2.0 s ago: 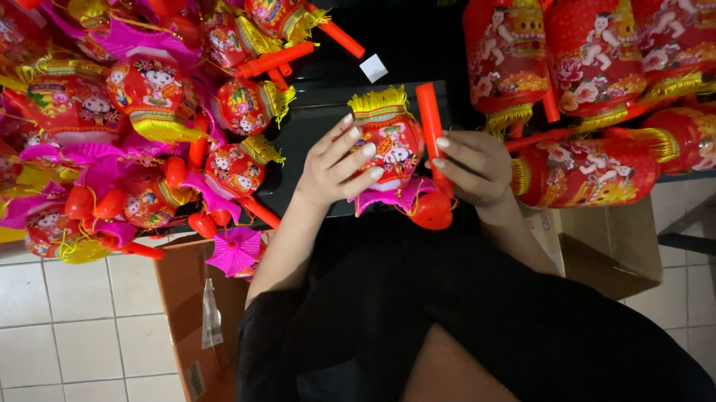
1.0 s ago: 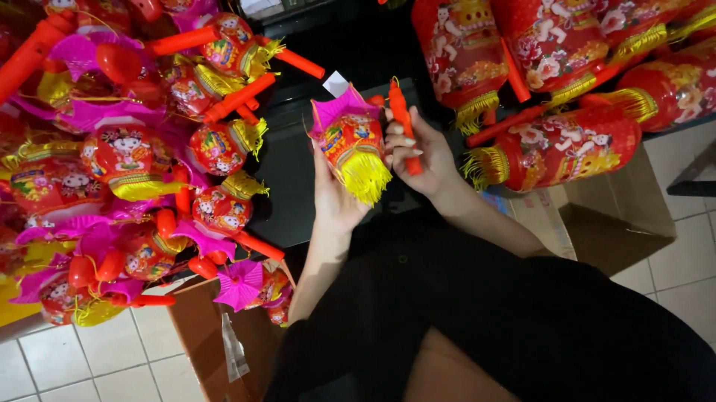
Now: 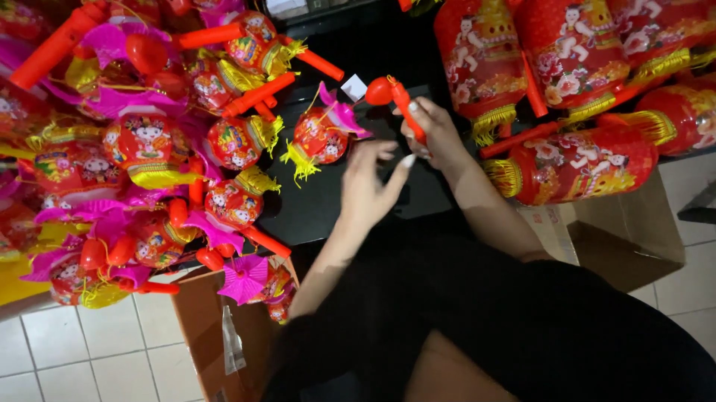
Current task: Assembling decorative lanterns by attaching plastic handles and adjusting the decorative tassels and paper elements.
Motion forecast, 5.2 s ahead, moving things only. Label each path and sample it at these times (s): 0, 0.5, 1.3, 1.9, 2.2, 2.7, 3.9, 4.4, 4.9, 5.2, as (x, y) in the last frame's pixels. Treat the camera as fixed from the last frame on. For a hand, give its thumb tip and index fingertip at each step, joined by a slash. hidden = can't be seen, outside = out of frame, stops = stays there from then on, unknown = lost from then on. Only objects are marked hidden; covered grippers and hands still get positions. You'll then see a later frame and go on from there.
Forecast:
small red lantern with pink roof and yellow tassel: (320, 134) (294, 102) (284, 102) stops
red plastic handle tube: (411, 115) (397, 119) (397, 113) (394, 115) (397, 116) (395, 118) (424, 67) (389, 122) (400, 92) (387, 62)
blue and white battery: hidden hidden hidden hidden hidden hidden (364, 125) (373, 113) (383, 83) (371, 65)
blue and white battery: hidden hidden hidden hidden hidden hidden (370, 132) (379, 121) (381, 99) (382, 85)
left hand: (407, 158)/(388, 139) (378, 109)/(382, 91) (361, 105)/(364, 92) (358, 104)/(362, 92) (360, 104)/(364, 92) (352, 102)/(358, 93) (353, 100)/(371, 98) (355, 102)/(368, 93) (346, 98)/(361, 87) (350, 97)/(359, 91)
right hand: (411, 106)/(400, 106) (409, 117)/(400, 125) (402, 120)/(410, 110) (403, 124)/(410, 113) (402, 123)/(409, 117) (403, 127)/(407, 122) (426, 59)/(419, 56) (372, 134)/(380, 123) (386, 95)/(389, 94) (383, 74)/(389, 70)

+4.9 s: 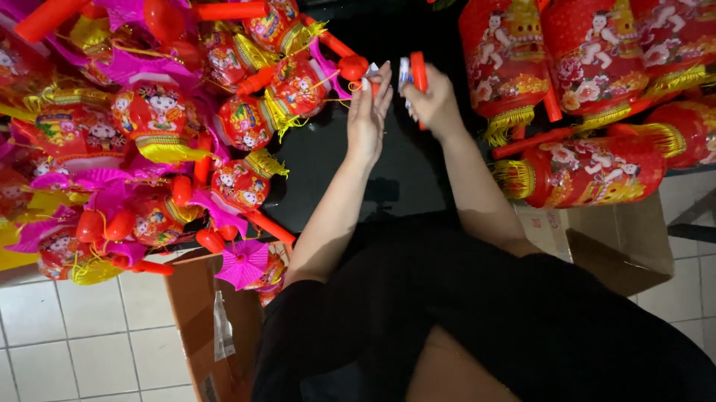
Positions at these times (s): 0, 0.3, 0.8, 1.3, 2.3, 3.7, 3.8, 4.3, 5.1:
red plastic handle tube: (420, 84) (407, 54) (430, 49) (404, 117) (404, 114) (410, 110) stops
blue and white battery: (404, 74) (391, 55) stops
blue and white battery: (402, 89) (404, 75) (409, 50) stops
left hand: (366, 85)/(383, 76) (371, 85)/(379, 80) (384, 91)/(381, 83) (372, 88)/(377, 81) (374, 88)/(374, 76) (385, 91)/(382, 75) (385, 91)/(382, 76) (390, 96)/(388, 75) (396, 97)/(391, 79)
right hand: (405, 86)/(408, 86) (401, 66)/(408, 62) (423, 40)/(420, 32) (404, 127)/(406, 120) (404, 123)/(409, 114) (404, 120)/(410, 108) (409, 116)/(409, 110) (411, 114)/(411, 109) (405, 121)/(413, 104)

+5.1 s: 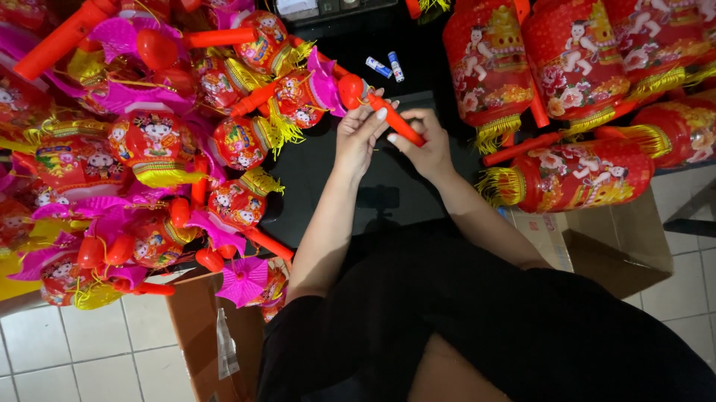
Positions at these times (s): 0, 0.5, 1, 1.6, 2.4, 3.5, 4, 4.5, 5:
small red lantern with pink roof and yellow tassel: (302, 98) (302, 98) (302, 98) (305, 102) (329, 109) (373, 162) (384, 169) (375, 175) (340, 185)
red plastic handle tube: (401, 125) (395, 117) (396, 119) (405, 123) (409, 118) (425, 134) (419, 135) (443, 151) (396, 114)
left hand: (386, 112)/(380, 94) (388, 113)/(383, 94) (393, 118)/(388, 97) (390, 117)/(392, 101) (394, 144)/(402, 117) (355, 157)/(358, 137) (388, 188)/(384, 158) (396, 209)/(364, 148) (363, 191)/(344, 147)
right hand: (396, 134)/(403, 117) (406, 125)/(395, 122) (406, 128)/(397, 127) (405, 129)/(398, 121) (416, 129)/(411, 116) (430, 121)/(407, 120) (444, 195)/(424, 160) (426, 158)/(427, 145) (394, 136)/(383, 114)

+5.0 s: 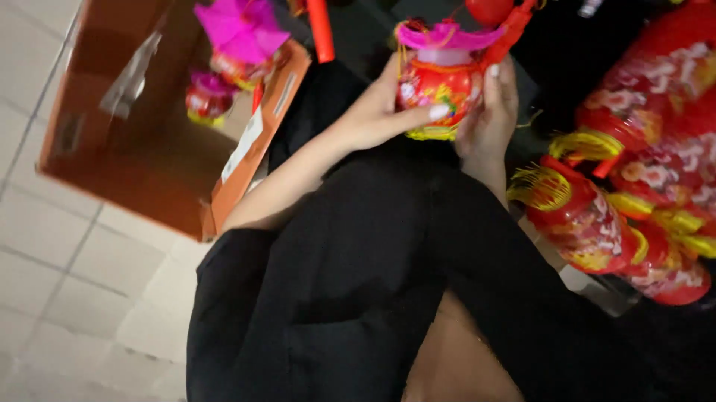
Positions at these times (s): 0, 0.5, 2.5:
small red lantern with pink roof and yellow tassel: (440, 84) (191, 102) hidden
red plastic handle tube: (503, 42) (218, 70) hidden
left hand: (439, 113)/(435, 57) (211, 135)/(163, 88) (372, 125)/(356, 96)
right hand: (490, 67)/(485, 39) (228, 91)/(208, 63) (538, 22)/(538, 3)

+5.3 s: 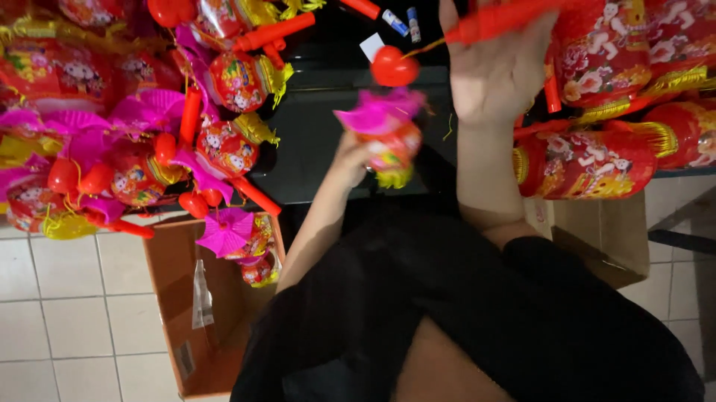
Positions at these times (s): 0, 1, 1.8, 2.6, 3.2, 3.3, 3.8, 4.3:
small red lantern with pink roof, heart and handle: (387, 140) (356, 111) (355, 115) (363, 120) (361, 118) stops
left hand: (383, 148)/(385, 121) (363, 125)/(353, 94) (344, 126)/(349, 94) (354, 131)/(362, 101) (353, 131)/(360, 100) (354, 132)/(359, 99) (349, 123)/(350, 93) (351, 125)/(351, 94)
right hand: (546, 23)/outside (398, 122)/(398, 111) (402, 121)/(409, 117) (425, 86)/(408, 82) (422, 91)/(407, 87) stops

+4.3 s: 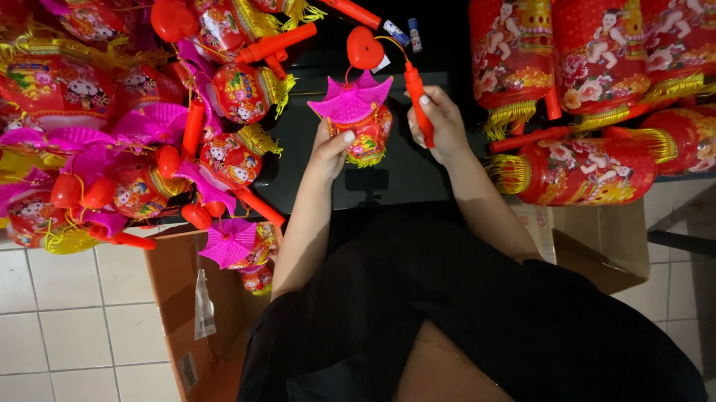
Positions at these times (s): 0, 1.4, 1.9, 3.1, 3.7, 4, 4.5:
small red lantern with pink roof, heart and handle: (359, 125) (360, 125) (363, 121) (399, 101) (450, 64) (449, 71) (444, 73)
left hand: (355, 135)/(354, 104) (355, 134)/(357, 103) (341, 117)/(350, 96) (398, 147)/(395, 121) (380, 99)/(361, 74) (424, 107)/(386, 69) (410, 120)/(385, 110)
right hand: (422, 98)/(408, 93) (412, 109)/(404, 100) (411, 110)/(403, 100) (396, 143)/(414, 86) (427, 104)/(450, 88) (421, 115)/(449, 75) (419, 113)/(458, 61)

